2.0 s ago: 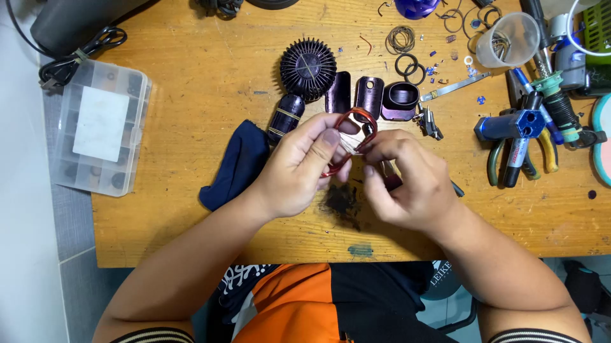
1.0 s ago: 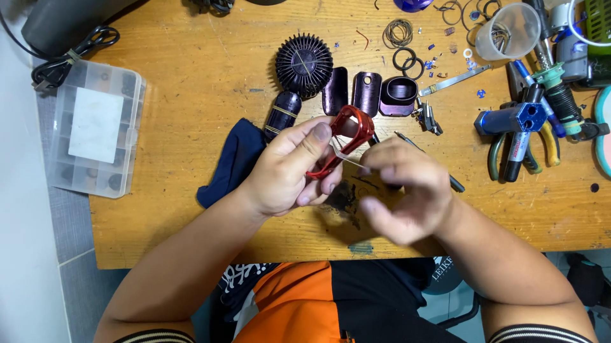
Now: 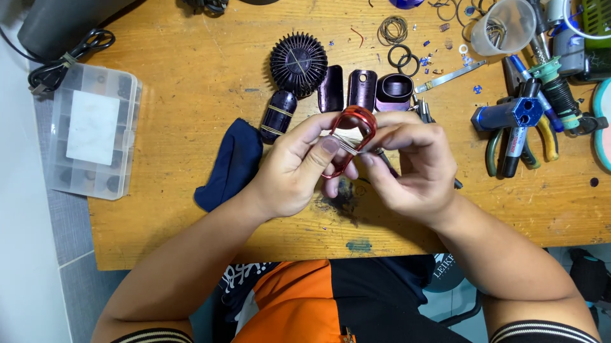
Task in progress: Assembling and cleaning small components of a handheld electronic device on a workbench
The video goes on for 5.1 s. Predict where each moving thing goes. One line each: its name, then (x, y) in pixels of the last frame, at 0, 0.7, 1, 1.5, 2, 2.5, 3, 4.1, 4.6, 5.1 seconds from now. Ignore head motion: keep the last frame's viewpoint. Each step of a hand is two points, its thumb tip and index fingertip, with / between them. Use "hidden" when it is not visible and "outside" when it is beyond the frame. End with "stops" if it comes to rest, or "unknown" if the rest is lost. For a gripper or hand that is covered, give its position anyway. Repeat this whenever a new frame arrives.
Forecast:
red oval metal frame: (347, 141) (347, 125) (329, 130) (322, 109) (324, 111) (323, 105) (353, 125) (328, 156) (329, 139) (326, 132)
curved purple plate with hole: (362, 90) (362, 90) (362, 90) (362, 90) (360, 92) (389, 90) (394, 133) (374, 135) (345, 125) (352, 129)
tan rubber band: (347, 145) (347, 126) (332, 131) hidden hidden hidden hidden (329, 158) hidden hidden
left hand: (334, 141)/(354, 122) (334, 135)/(335, 128) (322, 126)/(321, 134) (323, 132)/(330, 112) (304, 129)/(323, 104) (314, 117)/(318, 100) (341, 143)/(340, 132) (322, 138)/(332, 123) (322, 118)/(335, 102) (319, 120)/(337, 99)
right hand: (368, 157)/(394, 147) (373, 133)/(372, 101) (442, 71)/(436, 55) (375, 109)/(364, 94) (362, 111)/(361, 100) (382, 110)/(397, 119) (383, 143)/(391, 133) (384, 139)/(366, 109) (364, 141)/(358, 106) (349, 148)/(358, 110)

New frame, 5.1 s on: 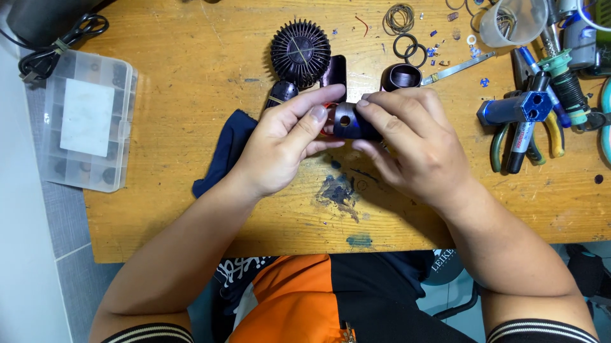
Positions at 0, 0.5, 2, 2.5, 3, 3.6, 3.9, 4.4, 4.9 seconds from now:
red oval metal frame: (329, 125) (332, 123) (338, 129) (327, 132) (306, 99) (327, 103) (342, 133) (348, 149) (344, 140)
curved purple plate with hole: (357, 122) (361, 128) (360, 132) (353, 138) (336, 103) (389, 83) (371, 97) stops
tan rubber band: hidden hidden hidden hidden hidden (328, 102) (346, 138) (348, 156) (345, 155)
left hand: (322, 112)/(341, 91) (343, 139)/(349, 99) (343, 144)/(352, 103) (339, 143)/(348, 110) (316, 105)/(319, 77) (310, 94)/(315, 79) (339, 124)/(344, 109) (347, 137)/(352, 107) (359, 171)/(363, 102)
right hand: (353, 141)/(363, 102) (348, 148)/(374, 106) (400, 59)/outside unknown

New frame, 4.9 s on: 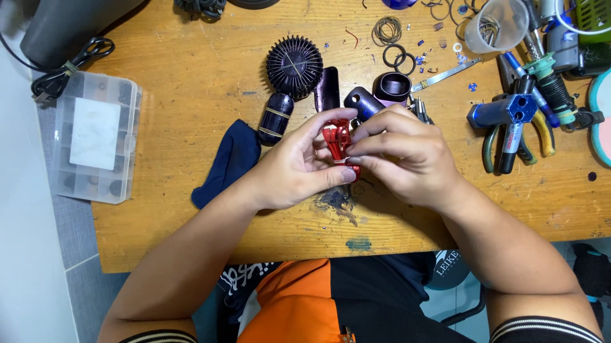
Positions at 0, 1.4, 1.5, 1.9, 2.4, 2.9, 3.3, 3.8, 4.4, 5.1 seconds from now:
red oval metal frame: (340, 147) (339, 171) (339, 147) (351, 154) (346, 178) (342, 131) (338, 134) (354, 160) (337, 125) (345, 141)
tan rubber band: (342, 161) (344, 167) (344, 151) (353, 162) (348, 153) (342, 144) (339, 143) (352, 162) (339, 137) (353, 136)
left hand: (355, 175)/(357, 110) (337, 192)/(356, 113) (339, 171)/(345, 103) (347, 184)/(349, 125) (343, 202)/(346, 149) (344, 155)/(328, 107) (345, 160)/(323, 111) (351, 181)/(354, 134) (344, 150)/(331, 104) (347, 162)/(346, 115)
right hand: (351, 153)/(351, 153) (368, 162)/(366, 163) (367, 162)/(366, 163) (375, 144)/(375, 143) (358, 158)/(358, 158) (351, 146)/(347, 140) (366, 151)/(363, 156) (371, 156)/(387, 147) (365, 142)/(371, 135) (380, 129)/(377, 127)

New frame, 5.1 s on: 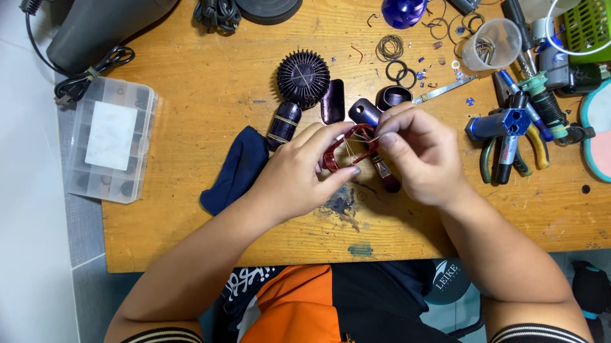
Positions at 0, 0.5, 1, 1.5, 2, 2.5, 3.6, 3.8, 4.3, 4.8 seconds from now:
red oval metal frame: (349, 148) (352, 144) (355, 173) (386, 146) (458, 91) (466, 89) (353, 152) (356, 152) (358, 154) (372, 132)
purple oval housing: (393, 100) (393, 100) (393, 100) (393, 100) (398, 101) (397, 87) (347, 164) (350, 161) (347, 165) (341, 156)
tan rubber band: (356, 144) (363, 114) (369, 85) stops
left hand: (351, 168)/(351, 124) (352, 172)/(353, 130) (341, 186)/(369, 165) (382, 175)/(369, 130) (403, 121)/(395, 81) (398, 105)/(387, 73) (338, 174)/(346, 142) (330, 171)/(340, 157) (339, 162)/(342, 153) (351, 172)/(341, 127)
right hand: (382, 137)/(379, 136) (406, 90)/(404, 85) (389, 158)/(368, 125) (387, 159)/(387, 115) (457, 88)/(481, 59) (477, 88)/(500, 60) (341, 151)/(364, 135) (338, 156)/(365, 136) (357, 162)/(363, 144) (379, 138)/(390, 123)

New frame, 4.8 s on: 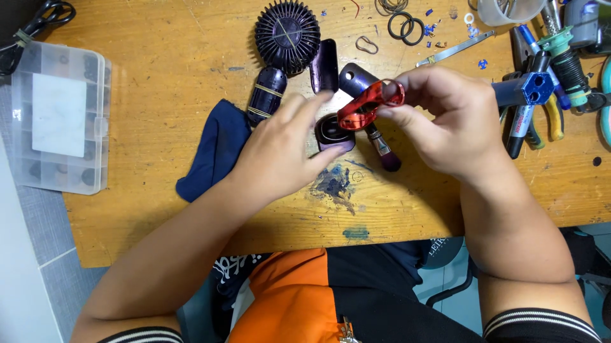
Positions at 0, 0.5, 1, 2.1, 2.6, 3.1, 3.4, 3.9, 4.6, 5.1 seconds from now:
red oval metal frame: (369, 105) (344, 125) (295, 142) (297, 144) hidden hidden hidden hidden hidden hidden
curved purple plate with hole: (359, 82) (359, 82) (364, 83) (377, 95) hidden hidden hidden hidden hidden hidden
navy blue cloth: (214, 151) (214, 151) (214, 151) (227, 149) (340, 143) (374, 124) (300, 109) (324, 114) (361, 121) (354, 137)
left hand: (345, 152)/(333, 98) (329, 136)/(336, 132) (294, 141)/(275, 143) (230, 176)/(227, 169) (330, 231)/(335, 211) (346, 139)/(350, 134) (258, 73)/(273, 120) (297, 99)/(308, 104) (352, 137)/(345, 139) (340, 129)/(348, 129)
right hand: (379, 112)/(391, 94) (360, 133)/(369, 112) (378, 111)/(362, 79) (379, 102)/(380, 86) (387, 164)/(407, 141) (383, 134)/(390, 116) (368, 145)/(369, 130) (362, 148)/(356, 120) (368, 144)/(366, 128) (372, 147)/(362, 136)

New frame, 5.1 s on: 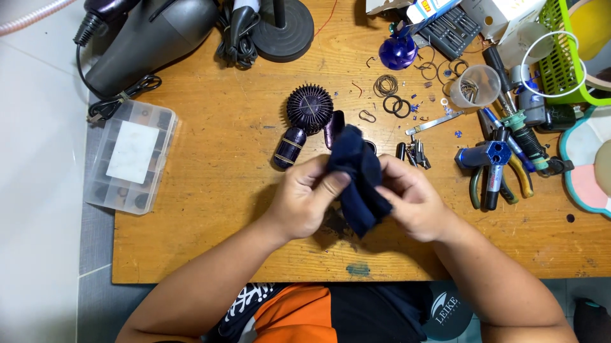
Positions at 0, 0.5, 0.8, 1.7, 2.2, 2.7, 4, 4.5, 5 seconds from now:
navy blue cloth: (357, 179) (374, 177) (359, 178) (370, 181) (361, 175) (367, 162) (371, 188) (382, 173) (370, 179)
left hand: (347, 172)/(353, 173) (360, 183)/(358, 174) (344, 162)/(349, 162) (352, 173)/(353, 173) (348, 166)/(350, 178) (343, 173)/(358, 172) (353, 183)/(358, 178) (360, 223)/(379, 220) outside/(355, 336)
right hand: (371, 188)/(363, 180) (382, 166)/(382, 185) (376, 175)/(376, 190) (381, 170)/(383, 192) (382, 170)/(376, 192) (389, 164)/(373, 167) (371, 175)/(364, 171) (386, 164)/(384, 170) (381, 173)/(382, 168)

